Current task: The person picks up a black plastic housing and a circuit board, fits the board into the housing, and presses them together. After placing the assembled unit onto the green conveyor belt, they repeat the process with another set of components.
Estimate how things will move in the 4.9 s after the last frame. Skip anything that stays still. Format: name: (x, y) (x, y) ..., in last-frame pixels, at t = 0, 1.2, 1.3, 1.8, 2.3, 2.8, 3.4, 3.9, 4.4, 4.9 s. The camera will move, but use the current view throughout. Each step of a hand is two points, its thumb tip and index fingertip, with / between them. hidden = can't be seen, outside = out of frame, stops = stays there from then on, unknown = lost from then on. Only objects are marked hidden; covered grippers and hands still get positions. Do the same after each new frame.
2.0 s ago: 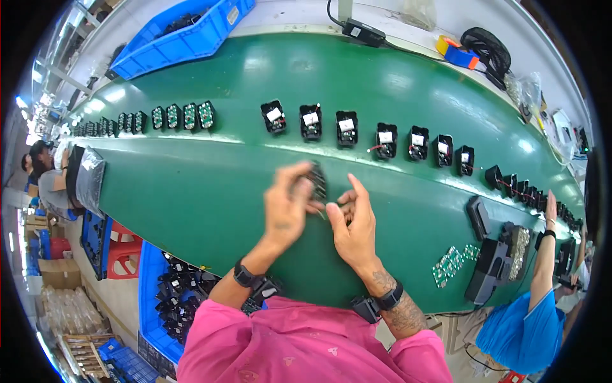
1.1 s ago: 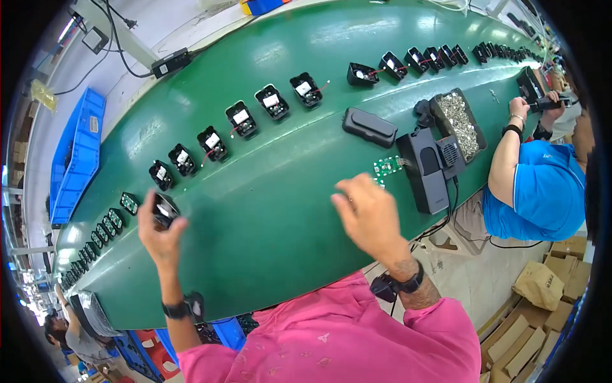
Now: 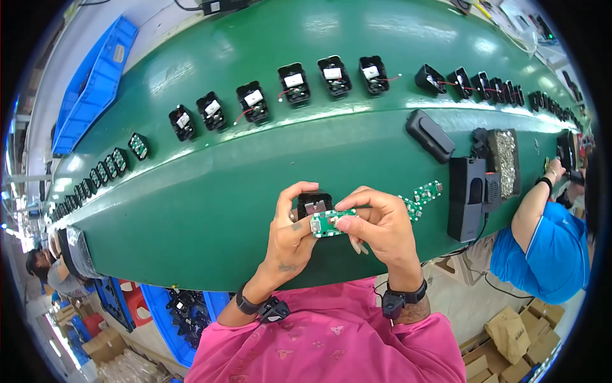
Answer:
black plastic housing: (315, 208) (223, 231) (223, 234) (231, 235) (241, 228) (222, 220) (233, 220) (210, 232) (214, 237) (211, 227)
green circuit board: (330, 223) (214, 254) (212, 257) (221, 259) (235, 245) (218, 236) (234, 236) (207, 251) (208, 243) (208, 231)
left hand: (319, 224)/(328, 217) (232, 248)/(204, 224) (231, 251)/(205, 228) (242, 253)/(221, 230) (252, 241)/(234, 219) (239, 233)/(217, 208) (258, 239)/(240, 209) (218, 239)/(201, 215) (210, 234)/(211, 212) (208, 221)/(209, 202)
right hand: (341, 220)/(338, 209) (248, 245)/(248, 245) (248, 248)/(246, 248) (255, 249)/(253, 249) (261, 238)/(261, 238) (259, 225)/(256, 213) (262, 208)/(269, 215) (236, 234)/(251, 238) (223, 229)/(222, 212) (219, 219)/(211, 194)

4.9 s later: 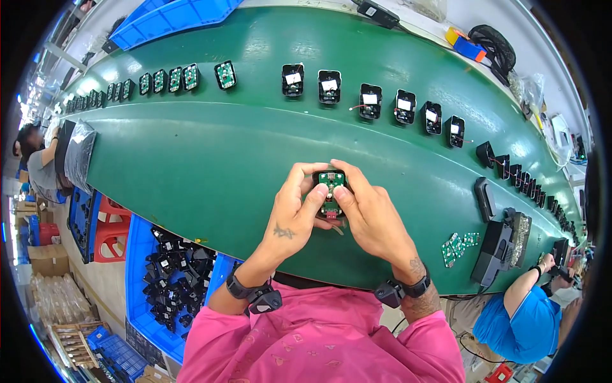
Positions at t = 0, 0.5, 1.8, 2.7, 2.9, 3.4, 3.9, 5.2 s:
black plastic housing: (329, 191) (338, 181) (250, 71) stops
black plastic housing: (293, 79) (293, 79) (288, 80) (398, 211) (395, 209) (388, 206) (388, 197) (394, 180)
green circuit board: (330, 193) (338, 183) (250, 70) stops
green circuit board: (457, 244) (457, 244) (457, 244) (453, 232) (419, 220) (392, 211) (384, 199) (389, 194)
left hand: (322, 184)/(325, 168) (330, 175)/(332, 161) (286, 101)/(286, 62) (390, 206)/(391, 218) (391, 215)/(397, 218) (382, 216)/(394, 199) (382, 205)/(386, 176) (379, 199)/(380, 152)
right hand: (341, 188)/(337, 161) (344, 180)/(342, 158) (324, 198)/(327, 186) (447, 239)/(454, 233) (426, 224)/(424, 211) (401, 216)/(404, 205) (391, 206)/(404, 191) (391, 208)/(394, 209)

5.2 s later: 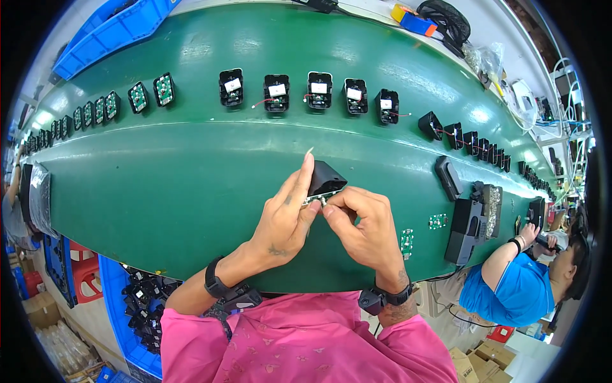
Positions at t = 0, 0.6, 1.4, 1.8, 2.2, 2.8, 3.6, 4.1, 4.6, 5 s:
black plastic housing: (325, 180) (331, 182) (316, 180) (307, 184) (273, 181) (273, 168) (268, 177) (258, 179) (258, 185) (137, 132)
green circuit board: (322, 196) (329, 198) (315, 199) (306, 205) (283, 198) (290, 176) (285, 185) (264, 181) (267, 184) (151, 129)
left hand: (315, 203)/(305, 151) (317, 207)/(311, 161) (310, 202)/(300, 156) (305, 205)/(290, 157) (288, 200)/(271, 157) (302, 195)/(297, 136) (281, 179)/(284, 144) (267, 175)/(270, 154) (266, 176)/(269, 161) (152, 122)/(156, 111)
right hand: (328, 211)/(333, 211) (331, 209)/(334, 210) (324, 215)/(326, 216) (314, 217)/(319, 219) (298, 208)/(300, 208) (320, 162)/(320, 171) (306, 180)/(313, 199) (285, 181)/(294, 177) (278, 178)/(278, 155) (313, 195)/(315, 168)

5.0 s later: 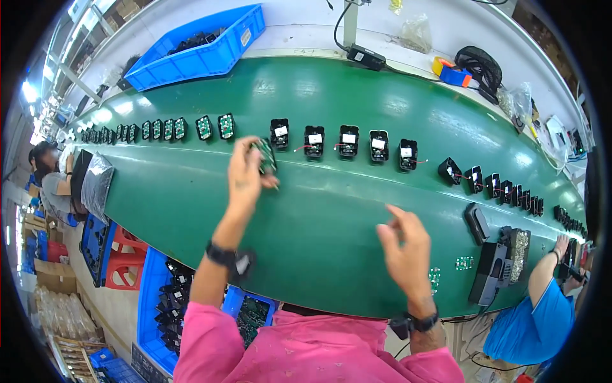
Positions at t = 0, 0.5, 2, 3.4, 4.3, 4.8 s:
black plastic housing: (263, 157) (259, 125) stops
black plastic housing: (279, 133) (280, 127) (360, 202) (374, 204) (381, 201) (384, 204)
green circuit board: (263, 156) hidden (258, 125) stops
green circuit board: (434, 280) (434, 280) (362, 220) (368, 215) (369, 220) (373, 222)
left hand: (256, 150)/(259, 141) (269, 135)/(265, 102) (355, 225)/(367, 212) (365, 221)/(366, 191) (362, 224)/(375, 198) (364, 222)/(383, 204)
right hand: (385, 228)/(389, 209) (430, 284)/(446, 275) (375, 220)/(374, 197) (370, 224)/(371, 215) (376, 228)/(378, 229) (377, 228)/(379, 229)

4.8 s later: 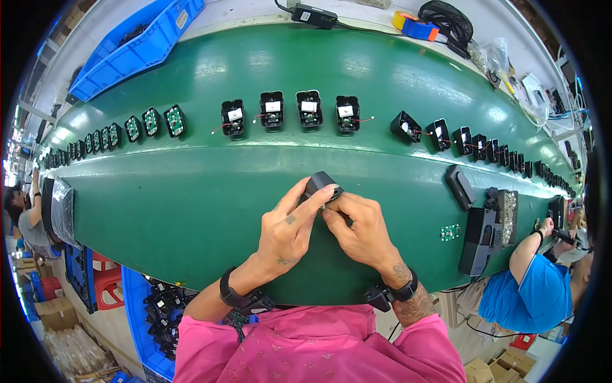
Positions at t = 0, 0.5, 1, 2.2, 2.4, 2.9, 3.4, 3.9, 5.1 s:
black plastic housing: (323, 187) (314, 178) (321, 189) (327, 202) (331, 201) (324, 200) (203, 114) hidden (186, 118)
black plastic housing: (232, 118) (232, 118) (232, 118) (232, 118) (232, 118) (232, 118) (232, 118) (225, 125) (346, 203)
green circuit board: (325, 203) (319, 188) (334, 201) (327, 203) (331, 202) (324, 200) (203, 112) hidden (185, 117)
green circuit board: (449, 232) (449, 232) (449, 232) (449, 232) (449, 232) (449, 232) (449, 232) (444, 231) (391, 286)
left hand: (311, 207)/(327, 184) (313, 202)/(302, 164) (318, 211)/(316, 181) (320, 195)/(316, 187) (323, 195)/(321, 182) (313, 192)/(311, 175) (205, 108)/(200, 89) (227, 147)/(227, 99) (348, 201)/(359, 195)
right hand: (327, 213)/(330, 212) (334, 195)/(338, 194) (341, 198)/(338, 207) (334, 198)/(331, 176) (338, 198)/(335, 175) (329, 198)/(330, 175) (333, 215)/(332, 200) (440, 245)/(451, 228) (393, 301)/(387, 298)

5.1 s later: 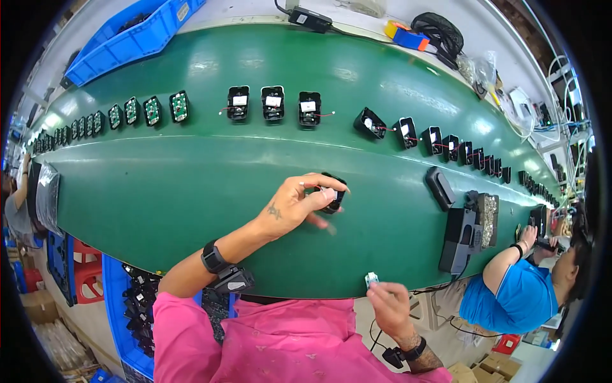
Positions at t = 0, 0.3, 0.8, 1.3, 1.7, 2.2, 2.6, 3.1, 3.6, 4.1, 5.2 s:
black plastic housing: (330, 193) (324, 235) (313, 225) (317, 231) (322, 200) (340, 195) (332, 180) (343, 180) (344, 184) (340, 176) (358, 188)
green circuit board: (372, 281) (354, 206) (316, 196) (318, 205) (325, 202) (325, 203) (331, 192) (338, 196) (340, 196) (339, 183) (351, 204)
left hand: (332, 192)/(342, 188) (333, 222)/(335, 245) (322, 208)/(330, 235) (331, 217)/(332, 241) (332, 224)/(337, 188) (335, 212)/(341, 177) (323, 201)/(325, 166) (327, 202)/(338, 169) (328, 202)/(344, 179) (330, 194)/(324, 161) (337, 196)/(348, 169)
right hand: (374, 295)/(369, 292) (365, 220)/(365, 202) (333, 211)/(328, 200) (336, 217)/(330, 206) (342, 213)/(333, 202) (333, 207)/(331, 197) (342, 200)/(344, 198) (342, 207)/(346, 208) (342, 206)/(345, 209) (351, 192)/(355, 191) (353, 202)/(359, 215)

